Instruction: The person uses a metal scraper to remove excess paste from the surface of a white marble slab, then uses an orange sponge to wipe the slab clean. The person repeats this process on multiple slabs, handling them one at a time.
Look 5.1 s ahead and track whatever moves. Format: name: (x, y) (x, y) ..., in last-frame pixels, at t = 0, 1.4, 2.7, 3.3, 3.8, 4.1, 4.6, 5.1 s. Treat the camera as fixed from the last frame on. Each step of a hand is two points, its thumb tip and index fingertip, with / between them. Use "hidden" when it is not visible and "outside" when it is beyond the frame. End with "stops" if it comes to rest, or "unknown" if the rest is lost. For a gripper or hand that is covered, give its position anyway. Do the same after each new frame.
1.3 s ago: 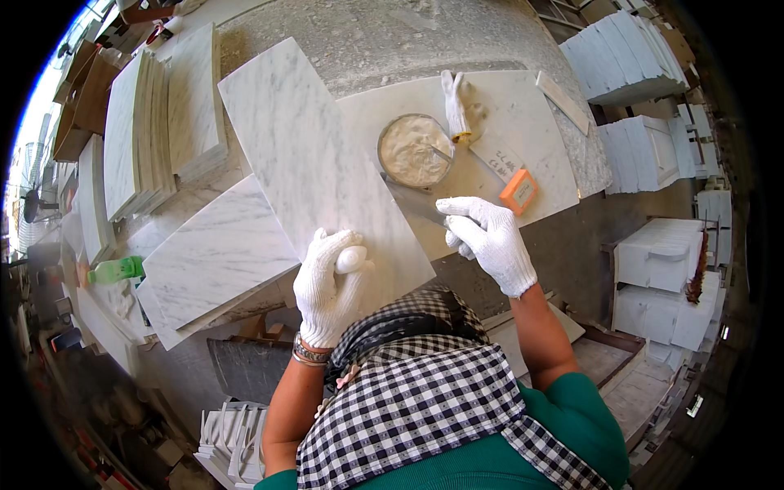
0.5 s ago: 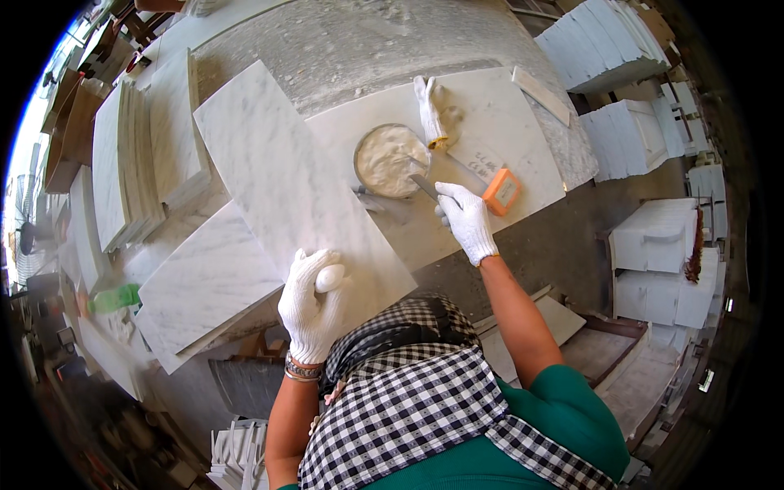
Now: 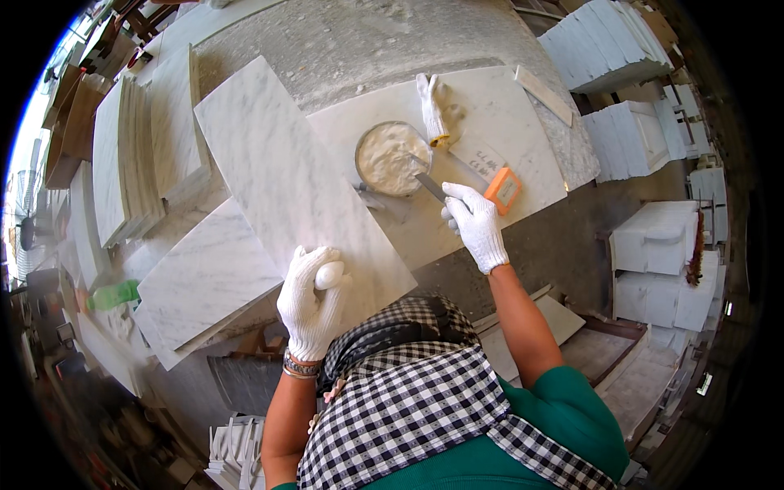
metal scraper blade: (432, 187) (406, 232) (420, 235) (427, 239) stops
small white squeeze bottle: (328, 274) (332, 271) (346, 262) (346, 245) stops
left hand: (335, 277)/(329, 256) (339, 274)/(330, 253) (347, 279)/(333, 262) (355, 256)/(334, 251) (357, 253)/(334, 252) (358, 251)/(333, 252) (354, 249)/(334, 248) (359, 254)/(336, 255)
right hand: (447, 196)/(441, 183) (437, 239)/(422, 227) (451, 247)/(436, 235) (458, 250)/(444, 238) stops

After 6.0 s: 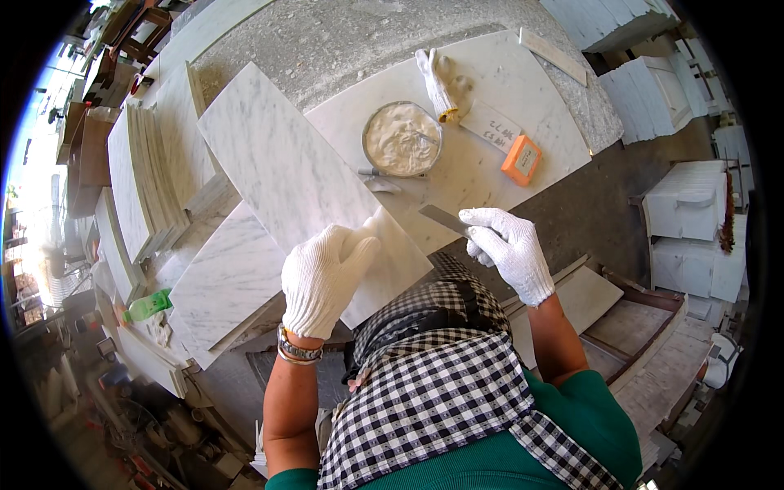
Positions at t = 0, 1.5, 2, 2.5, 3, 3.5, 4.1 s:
metal scraper blade: (445, 220) (442, 223) (463, 249) (447, 255) (471, 222) (491, 192) (388, 231)
small white squeeze bottle: (364, 235) (372, 242) (417, 254) (455, 225) (485, 173) stops
left hand: (374, 246)/(353, 246) (370, 252)/(357, 246) (416, 272)/(404, 245) (400, 257)/(396, 233) (328, 236)/(313, 207) (350, 245)/(336, 215) (409, 245)/(413, 240)
right hand: (477, 229)/(462, 217) (475, 231)/(461, 218) (474, 252)/(464, 242) (461, 248)/(458, 236) (477, 179)/(478, 168) (498, 216)/(501, 194) (435, 268)/(437, 222)

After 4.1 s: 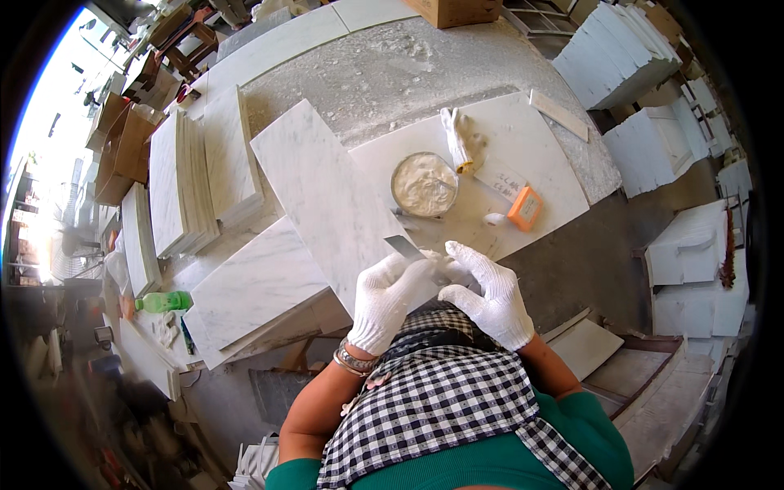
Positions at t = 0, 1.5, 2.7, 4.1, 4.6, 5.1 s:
metal scraper blade: (410, 252) (465, 225) (431, 238) (459, 214) (436, 244) (448, 232)
left hand: (426, 264)/(430, 262) (341, 220)/(323, 194) (355, 227)/(341, 201) (366, 238)/(343, 209) (368, 236)/(344, 208) (403, 252)/(366, 207)
right hand: (447, 286)/(450, 247) (477, 240)/(475, 237) (456, 251)/(448, 238) (468, 222)/(465, 213) (461, 254)/(452, 240) (472, 244)/(463, 229)

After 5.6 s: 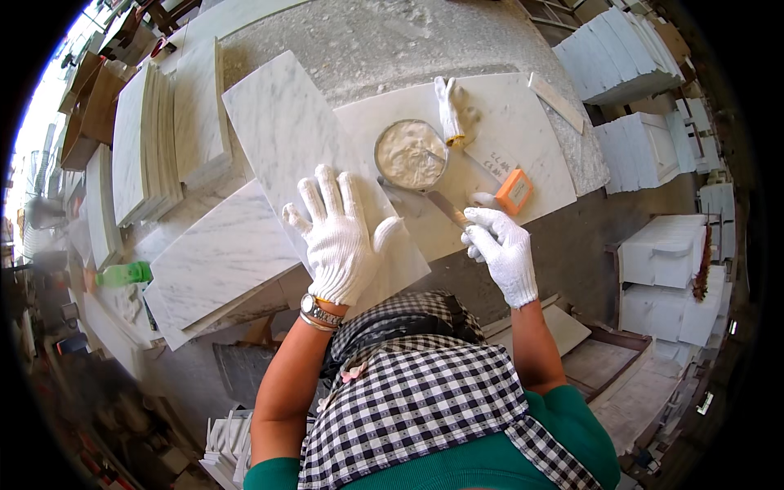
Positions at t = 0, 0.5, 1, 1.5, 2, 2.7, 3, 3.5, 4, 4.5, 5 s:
metal scraper blade: (448, 209) (461, 216) (417, 250) (394, 184) (370, 184) (370, 190) (370, 188) (379, 208) (373, 204) (375, 196) (363, 183)
left hand: (394, 222)/(347, 178) (443, 314)/(448, 262) (433, 258)/(438, 255) (313, 153)/(289, 124) unknown
right hand: (473, 229)/(467, 213) (481, 231)/(476, 216) (450, 272)/(449, 243) (424, 200)/(414, 178) (399, 191)/(386, 175) (400, 195)/(386, 179) (398, 194)/(386, 179) (406, 208)/(394, 195) (402, 202)/(388, 190) (407, 203)/(391, 191) (392, 187)/(380, 173)

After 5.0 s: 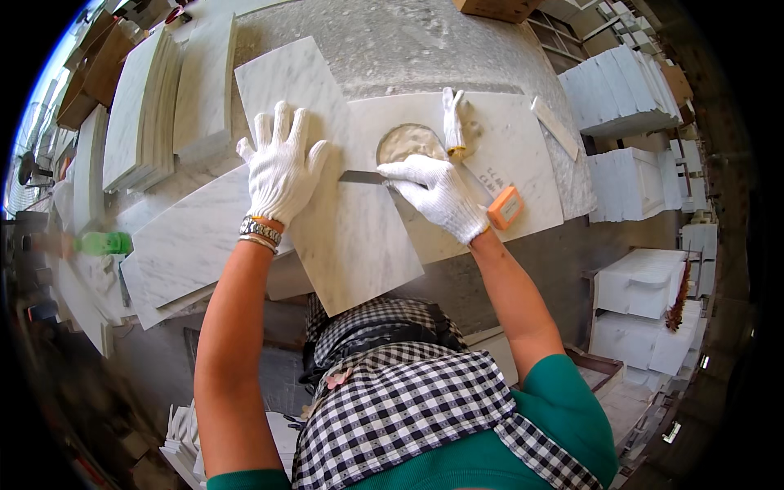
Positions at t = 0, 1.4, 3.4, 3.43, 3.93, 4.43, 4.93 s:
metal scraper blade: (364, 178) (430, 202) (342, 215) (341, 216) (399, 166) (298, 109) (280, 111)
left hand: (324, 142)/(303, 107) (315, 174)/(293, 131) (368, 222)/(371, 221) (363, 221)/(368, 223) (310, 157)/(288, 114) (288, 195)/(253, 158) (284, 193)/(250, 161)
right hand: (392, 185)/(382, 169) (444, 212)/(435, 198) (384, 225)/(376, 188) (382, 229)/(373, 191) (404, 189)/(402, 179) (318, 120)/(312, 100) (303, 115)/(290, 103)

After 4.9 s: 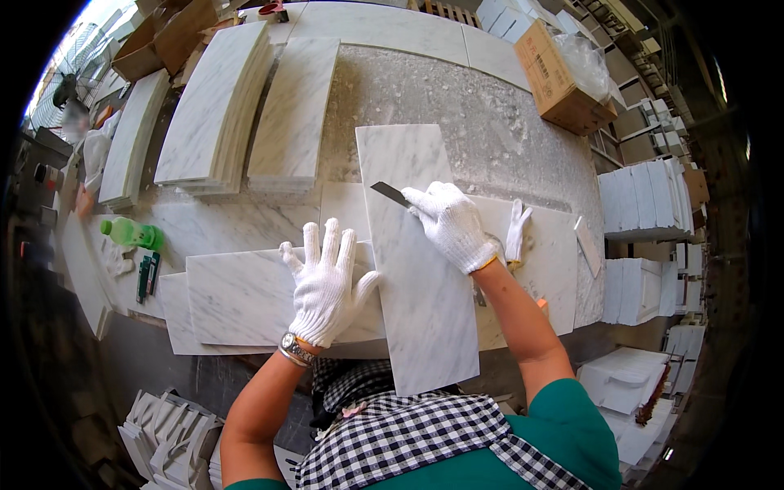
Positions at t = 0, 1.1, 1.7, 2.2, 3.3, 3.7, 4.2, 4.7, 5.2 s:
metal scraper blade: (393, 195) (497, 287) (514, 319) (487, 290) (477, 382) (462, 281) (447, 275) (445, 283) (468, 303)
left hand: (373, 275)/(347, 232) (418, 219)/(399, 169) (446, 273)/(434, 221) (438, 417)/(470, 374) (400, 261)/(397, 213) (429, 246)/(413, 200) (424, 243)/(411, 197) stops
right hand: (414, 209)/(406, 191) (506, 306)/(508, 287) (516, 338)/(522, 320) (496, 311)/(498, 294) (492, 378)/(486, 374) (473, 301)/(464, 288) (453, 295)/(444, 280) (451, 305)/(445, 291) (473, 326)/(471, 305)

